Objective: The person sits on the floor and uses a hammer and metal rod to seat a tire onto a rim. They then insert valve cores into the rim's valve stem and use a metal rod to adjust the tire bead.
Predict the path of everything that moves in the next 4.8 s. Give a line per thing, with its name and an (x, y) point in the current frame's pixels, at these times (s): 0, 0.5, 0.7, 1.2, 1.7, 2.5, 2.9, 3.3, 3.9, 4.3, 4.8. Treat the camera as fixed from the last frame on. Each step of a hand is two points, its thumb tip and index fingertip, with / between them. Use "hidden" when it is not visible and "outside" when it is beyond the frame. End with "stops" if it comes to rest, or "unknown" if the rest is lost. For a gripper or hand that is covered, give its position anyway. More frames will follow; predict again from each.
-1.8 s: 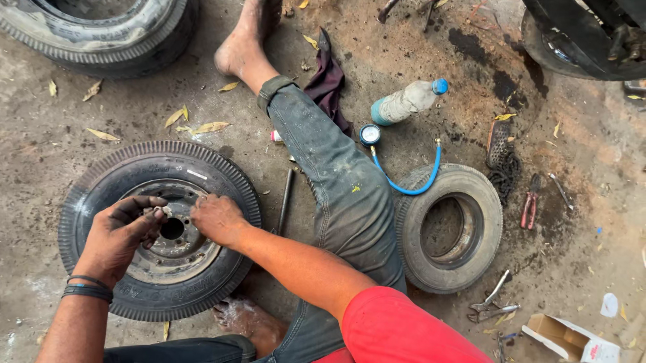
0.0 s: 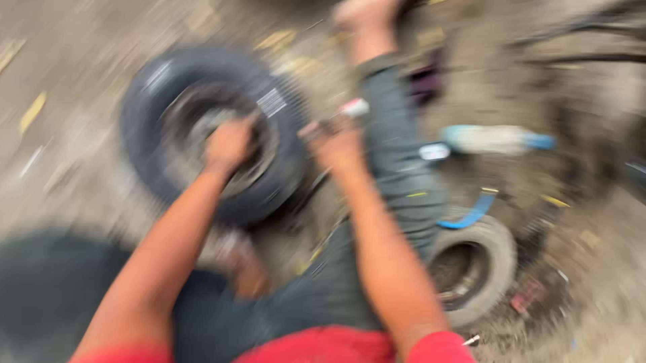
right hand: (306, 140)/(303, 130) (286, 132)/(292, 127) (286, 133)/(292, 129) (284, 134)/(290, 129) (289, 124)/(292, 124) (290, 129)/(282, 127) (286, 135)/(286, 133) (276, 141)/(276, 138) (243, 156)/(243, 153) (243, 123)/(245, 119) (242, 103)/(242, 99)

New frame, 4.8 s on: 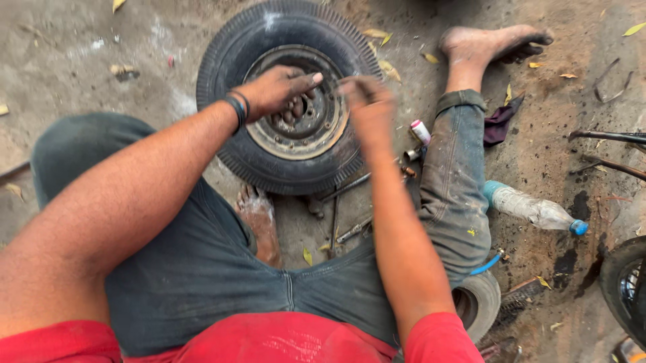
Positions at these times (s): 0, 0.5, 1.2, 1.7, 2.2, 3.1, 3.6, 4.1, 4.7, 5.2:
small metal nuts: (294, 103) (307, 97) hidden hidden hidden hidden hidden hidden hidden hidden
left hand: (316, 78)/(309, 102) (329, 66)/(324, 90) (311, 65)/(297, 78) (312, 65)/(294, 81) (314, 66)/(301, 77) (315, 70)/(301, 86) (315, 73)/(298, 88) (310, 73)/(295, 92) (311, 77)/(294, 92) (312, 74)/(297, 83)
right hand: (346, 92)/(345, 88) (311, 99)/(313, 93) (307, 136)/(310, 132) (309, 133)/(312, 130) (314, 132)/(316, 128) (312, 135)/(318, 130) (319, 135)/(320, 132) (305, 134)/(314, 131) (306, 131)/(315, 130) (307, 127)/(313, 124)

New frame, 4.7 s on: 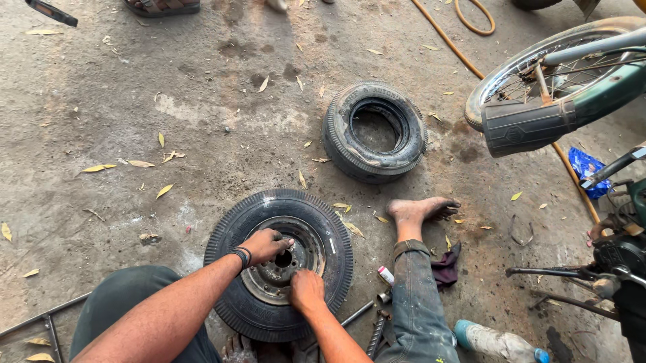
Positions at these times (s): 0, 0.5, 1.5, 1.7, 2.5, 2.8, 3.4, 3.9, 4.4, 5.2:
left hand: (293, 241)/(280, 253) (294, 239)/(282, 246) (279, 248)/(277, 244) (276, 255)/(277, 255) (275, 252)/(277, 254) (276, 254)/(278, 239) (274, 245)/(274, 238) (273, 248)/(276, 242) stops
right hand: (288, 286)/(296, 284) (290, 282)/(294, 279) (293, 278)/(295, 273) (281, 286)/(284, 282) (272, 281)/(272, 272) (280, 258)/(280, 250) (269, 283)/(272, 275) stops

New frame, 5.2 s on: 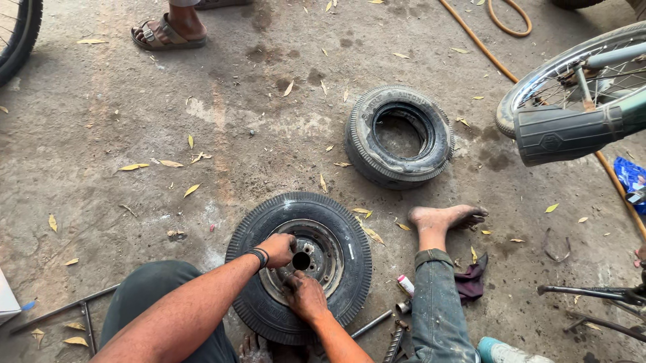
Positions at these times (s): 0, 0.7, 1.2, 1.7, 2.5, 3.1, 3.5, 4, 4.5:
left hand: (289, 255)/(293, 251) (289, 255)/(292, 252) (288, 257)/(293, 254) (285, 261)/(292, 261) (289, 248)/(291, 242) (289, 250)/(289, 242) (289, 245)/(289, 237) (293, 245)/(290, 239) (280, 240)/(285, 238)
right hand: (284, 290)/(289, 286) (284, 291)/(290, 284) (283, 291)/(290, 284) (284, 291)/(290, 284) (303, 278)/(304, 270) (271, 271)/(274, 260) (291, 252)/(295, 244) (291, 250)/(297, 243) (274, 279)/(276, 272)

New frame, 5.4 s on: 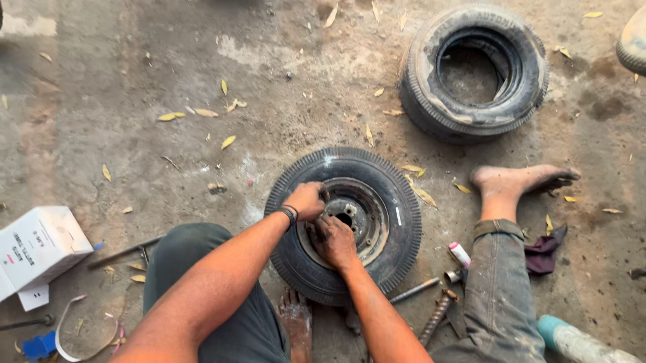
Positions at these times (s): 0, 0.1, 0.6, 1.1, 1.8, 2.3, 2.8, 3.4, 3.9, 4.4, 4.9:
left hand: (318, 202)/(325, 198) (317, 203)/(325, 199) (328, 198)/(333, 193) (330, 198)/(333, 195) (325, 204)/(331, 204) (326, 207)/(331, 205) (325, 203)/(329, 204) (329, 200)/(332, 198) (326, 196)/(324, 187) (337, 200)/(327, 185) (333, 189)/(331, 179)
right hand: (312, 231)/(314, 226) (311, 231)/(314, 226) (314, 228)/(317, 221) (314, 227)/(318, 219) (313, 227)/(319, 224) (314, 227)/(318, 224) (315, 227)/(320, 224) (330, 219)/(328, 208) (340, 210)/(348, 210) (330, 197)/(328, 194) (322, 202)/(330, 198)

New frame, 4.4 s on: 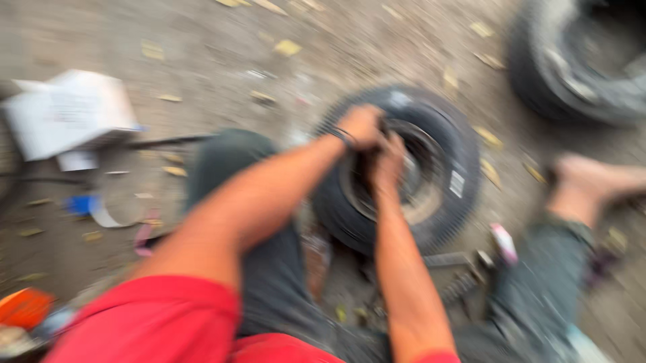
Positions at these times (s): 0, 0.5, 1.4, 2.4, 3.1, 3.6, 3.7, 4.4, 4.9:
left hand: (389, 146)/(382, 127) (390, 132)/(390, 121) (390, 142)/(380, 135) (370, 124)/(368, 116) (365, 122)/(368, 119) stops
right hand: (381, 141)/(379, 137) (369, 143)/(379, 141) (373, 142)/(382, 133) (365, 155)/(378, 141) (367, 147)/(373, 136) stops

